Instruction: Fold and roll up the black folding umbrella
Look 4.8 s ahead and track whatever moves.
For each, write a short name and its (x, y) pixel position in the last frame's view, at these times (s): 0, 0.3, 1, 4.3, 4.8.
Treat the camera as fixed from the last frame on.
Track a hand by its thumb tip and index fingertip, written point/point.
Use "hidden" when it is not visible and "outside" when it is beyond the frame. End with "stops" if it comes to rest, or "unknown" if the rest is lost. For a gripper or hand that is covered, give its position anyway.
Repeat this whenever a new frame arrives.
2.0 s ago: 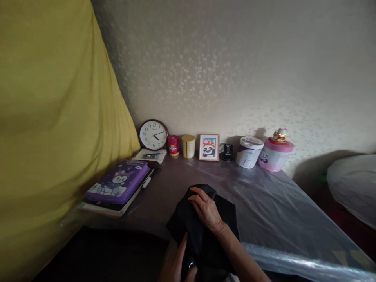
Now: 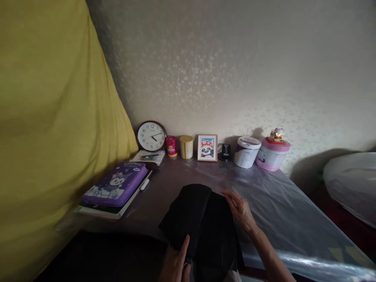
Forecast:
black folding umbrella: (200, 227) (201, 228) (199, 228) hidden (207, 233)
right hand: (226, 196)/(221, 193) (236, 217)/(229, 211) (216, 213)/(209, 211) unknown

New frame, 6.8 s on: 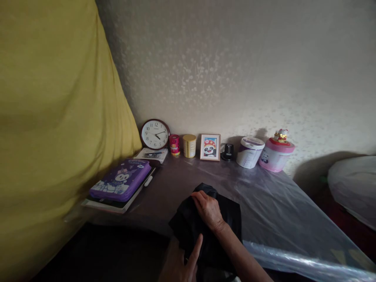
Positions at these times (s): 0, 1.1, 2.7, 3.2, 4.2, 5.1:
black folding umbrella: (204, 230) (204, 230) hidden (207, 230) (205, 230) (200, 224)
right hand: (194, 196)/(191, 197) (193, 195)/(189, 196) (223, 187)/(219, 186) (245, 212)/(239, 209) (222, 207)/(214, 205) (199, 198)/(192, 198)

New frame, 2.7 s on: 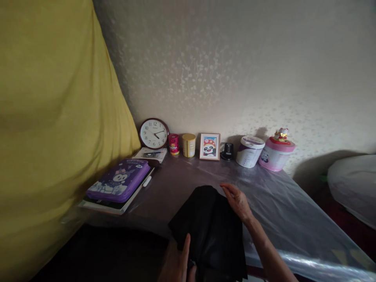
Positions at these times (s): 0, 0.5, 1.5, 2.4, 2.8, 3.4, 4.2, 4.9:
black folding umbrella: hidden (207, 232) (205, 231) (200, 225) stops
right hand: (223, 188)/(219, 186) (246, 213)/(240, 209) (222, 208)/(215, 206) (198, 199)/(191, 199) (196, 199)/(190, 199) (199, 209)/(195, 208) (207, 186)/(203, 185) (235, 211)/(227, 205)

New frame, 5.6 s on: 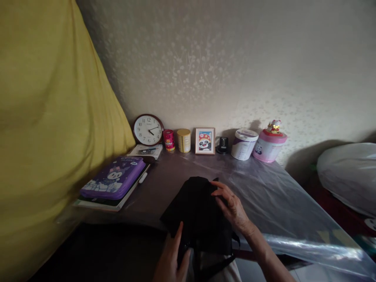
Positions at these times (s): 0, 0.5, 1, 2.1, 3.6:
left hand: (182, 248)/(182, 224) (187, 253)/(185, 229) (188, 264)/(190, 225) (189, 258)/(190, 226) (185, 250)/(186, 225)
right hand: (216, 197)/(212, 197) (194, 189)/(190, 190) (190, 190)/(187, 190) (196, 186)/(193, 185) (230, 204)/(225, 204)

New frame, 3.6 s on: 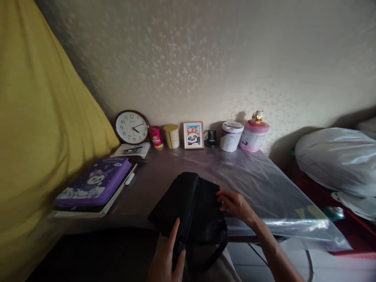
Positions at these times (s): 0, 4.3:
right hand: (219, 195)/(215, 196) (188, 195)/(194, 185)

